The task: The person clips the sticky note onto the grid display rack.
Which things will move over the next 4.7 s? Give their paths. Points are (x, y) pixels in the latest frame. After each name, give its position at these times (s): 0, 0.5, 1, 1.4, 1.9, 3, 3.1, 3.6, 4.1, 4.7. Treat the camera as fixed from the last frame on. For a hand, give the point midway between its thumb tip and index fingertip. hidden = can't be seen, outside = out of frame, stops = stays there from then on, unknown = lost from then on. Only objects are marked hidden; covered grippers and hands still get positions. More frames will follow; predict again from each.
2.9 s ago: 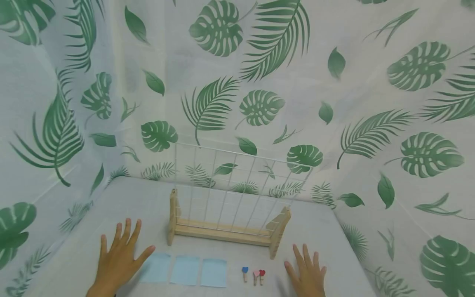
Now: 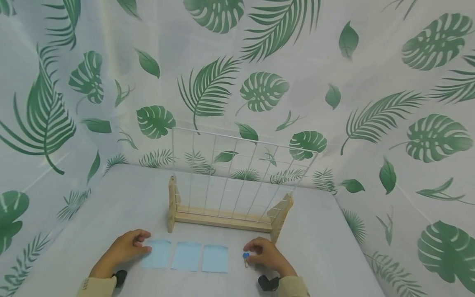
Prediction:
light blue sticky note: (157, 253) (157, 253) (158, 255) (157, 254) (157, 252) (161, 234) (161, 233) (162, 225) (163, 223) (167, 218)
blue heart clothespin: (246, 258) (246, 259) (248, 256) (248, 254) (250, 249) (250, 234) (250, 233) (250, 224) (250, 220) (250, 216)
left hand: (160, 241) (158, 244) (157, 243) (156, 243) (156, 240) (159, 221) (159, 220) (160, 213) (161, 210) (165, 206)
right hand: (253, 254) (255, 257) (256, 254) (256, 250) (257, 247) (257, 232) (257, 230) (258, 223) (259, 220) (258, 216)

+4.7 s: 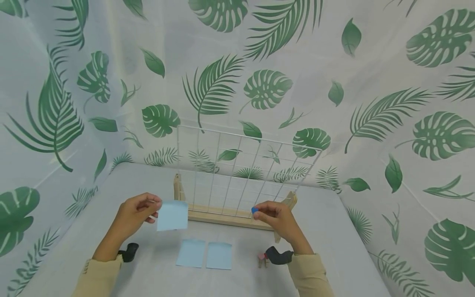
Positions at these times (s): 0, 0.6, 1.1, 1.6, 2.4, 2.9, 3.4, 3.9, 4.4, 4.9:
light blue sticky note: (172, 215) (178, 210) (184, 209) (188, 205) (191, 196) (192, 191) (196, 187) (197, 181) (199, 177) (201, 172)
blue heart clothespin: (254, 213) (253, 208) (252, 205) (250, 200) (248, 193) (245, 190) (243, 187) (242, 185) (238, 182) (232, 178)
left hand: (170, 203) (176, 197) (182, 195) (184, 192) (187, 183) (189, 178) (192, 174) (193, 168) (197, 163) (198, 158)
right hand: (262, 213) (261, 208) (259, 203) (259, 199) (257, 193) (255, 190) (253, 186) (250, 182) (247, 180) (241, 175)

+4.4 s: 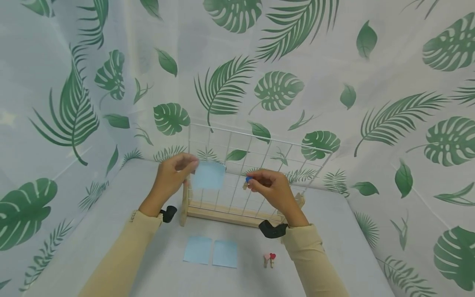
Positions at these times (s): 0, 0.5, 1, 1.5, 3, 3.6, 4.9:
light blue sticky note: (209, 176) (211, 171) (212, 168) (213, 166) (215, 159) (214, 158) (213, 156)
blue heart clothespin: (247, 181) (241, 178) (238, 175) (234, 168) (226, 146) (220, 143) (219, 141)
left hand: (207, 162) (208, 157) (209, 154) (211, 153) (212, 145) (212, 144) (211, 148)
right hand: (256, 180) (250, 175) (246, 171) (243, 166) (237, 144) (230, 139) (233, 143)

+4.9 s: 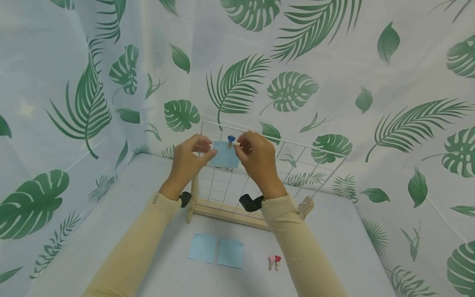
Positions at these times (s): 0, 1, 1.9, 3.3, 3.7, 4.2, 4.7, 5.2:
left hand: (222, 147) (220, 159) (217, 168) (218, 182) (219, 186) (221, 191) (219, 197) (219, 201)
right hand: (245, 143) (251, 160) (260, 172) (275, 192) (279, 198) (284, 203) (287, 210) (289, 213)

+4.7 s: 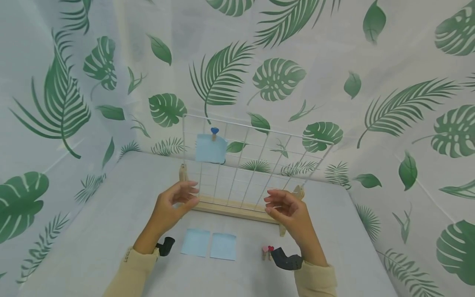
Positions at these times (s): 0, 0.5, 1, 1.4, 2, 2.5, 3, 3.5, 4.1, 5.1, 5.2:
left hand: (206, 192) (206, 196) (205, 199) (205, 203) (205, 208) (205, 211) (204, 215) (204, 220) (201, 221) (197, 225) (197, 225)
right hand: (275, 201) (277, 204) (277, 209) (279, 213) (279, 218) (279, 221) (278, 225) (277, 229) (277, 234) (274, 244) (274, 244)

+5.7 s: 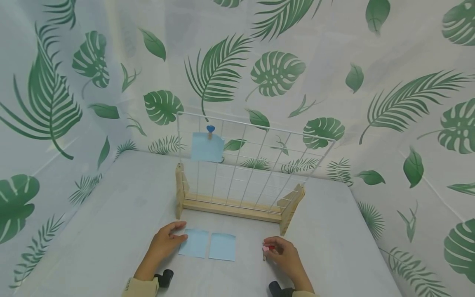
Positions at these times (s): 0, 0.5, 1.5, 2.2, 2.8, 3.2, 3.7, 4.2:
pink heart clothespin: (265, 252) (265, 252) (266, 254) (268, 253) (271, 247) (274, 242) (275, 238) (275, 236)
right hand: (271, 245) (272, 247) (274, 251) (274, 248) (278, 241) (279, 236) (281, 234) (281, 231)

